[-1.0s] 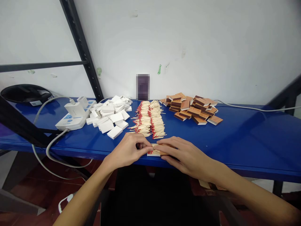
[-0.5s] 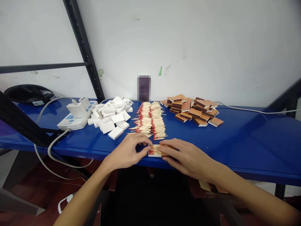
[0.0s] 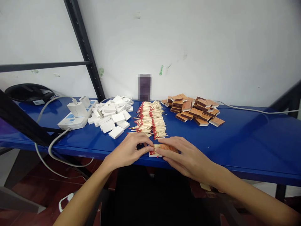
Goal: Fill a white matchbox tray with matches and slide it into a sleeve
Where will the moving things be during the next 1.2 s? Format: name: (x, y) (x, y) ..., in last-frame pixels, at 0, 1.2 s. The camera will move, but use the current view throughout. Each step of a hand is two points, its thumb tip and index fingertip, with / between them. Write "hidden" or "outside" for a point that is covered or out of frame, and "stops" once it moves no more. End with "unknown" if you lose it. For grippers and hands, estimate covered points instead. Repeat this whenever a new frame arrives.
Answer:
left hand: (155, 148)/(154, 150) (155, 159)/(156, 150)
right hand: (168, 156)/(157, 151) (171, 155)/(161, 146)

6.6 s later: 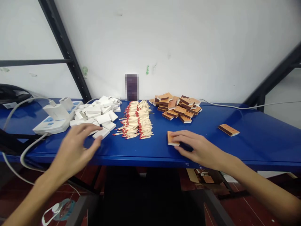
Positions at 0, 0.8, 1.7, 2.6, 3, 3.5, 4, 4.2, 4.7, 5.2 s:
brown matchbox sleeve: (173, 138) (172, 125) stops
white matchbox tray: (101, 134) (115, 147) (136, 148) (142, 149) (143, 150) stops
red-tipped match: hidden hidden (151, 139) (141, 150) hidden hidden hidden hidden hidden hidden
left hand: (99, 142)/(99, 133) (117, 151)/(126, 141) (132, 146)/(130, 136) (142, 156)/(137, 148) (142, 157)/(138, 147) (141, 158)/(139, 146) (141, 158)/(138, 149) stops
right hand: (178, 145)/(171, 144) (165, 132)/(164, 134) (155, 138)/(158, 142) (147, 149)/(150, 151) (152, 138)/(152, 140) (153, 135)/(155, 137) (155, 135)/(155, 136) (152, 140)/(149, 139) (151, 137)/(151, 138) (149, 149)/(148, 149)

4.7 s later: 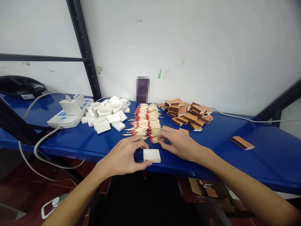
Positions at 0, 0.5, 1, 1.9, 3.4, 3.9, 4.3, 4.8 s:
right hand: (160, 141)/(160, 143) (159, 153)/(158, 153) (163, 143)/(165, 146) (163, 140)/(161, 143) (162, 143)/(164, 146) (162, 143)/(163, 145) (160, 145)/(163, 146) (156, 158)/(159, 159)

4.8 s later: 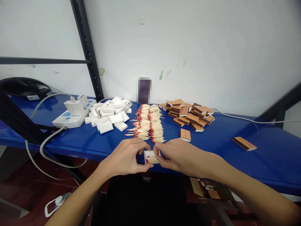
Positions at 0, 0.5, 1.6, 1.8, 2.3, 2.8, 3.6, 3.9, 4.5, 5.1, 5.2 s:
red-tipped match: hidden hidden (159, 143) (159, 144) (156, 151) hidden hidden hidden hidden hidden hidden
right hand: (158, 158)/(160, 159) (166, 143)/(165, 145) (162, 143)/(159, 145) (163, 143)/(162, 146) (160, 153)/(163, 156) (158, 147)/(158, 149) (162, 141)/(160, 144) (162, 142)/(162, 146) (163, 142)/(166, 146) (160, 148)/(162, 152) (163, 144)/(164, 148)

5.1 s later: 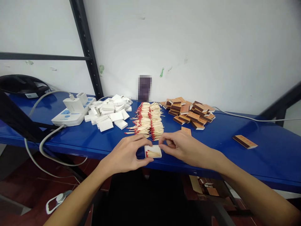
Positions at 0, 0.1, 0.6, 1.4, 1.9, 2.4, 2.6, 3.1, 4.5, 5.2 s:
right hand: (161, 146)/(163, 150) (164, 142)/(165, 146) (162, 140)/(162, 142) (165, 142)/(168, 146) (158, 151)/(160, 151) (166, 139)/(167, 143) (164, 141)/(165, 144) (164, 141)/(167, 145) (164, 141)/(166, 146) (161, 138)/(161, 140)

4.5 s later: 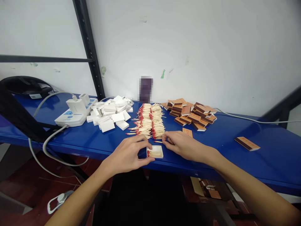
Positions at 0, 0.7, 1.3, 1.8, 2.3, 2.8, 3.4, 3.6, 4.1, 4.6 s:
white matchbox tray: (155, 151) (154, 150) (152, 153) (136, 150) (136, 151) (136, 151) (140, 152) stops
left hand: (153, 159)/(152, 151) (154, 158)/(151, 150) (150, 159)/(147, 152) (133, 156)/(126, 149) (134, 157)/(126, 149) (134, 157)/(126, 149) (137, 157)/(131, 150) (138, 157)/(131, 149) (139, 156)/(134, 142) (140, 156)/(137, 147)
right hand: (165, 142)/(167, 147) (163, 138)/(162, 141) (160, 142)/(160, 144) (148, 140)/(147, 140) (148, 138)/(149, 141) (148, 140)/(149, 142) (148, 143)/(151, 145) (149, 142)/(152, 144) (144, 148)/(146, 151) (146, 144)/(147, 148)

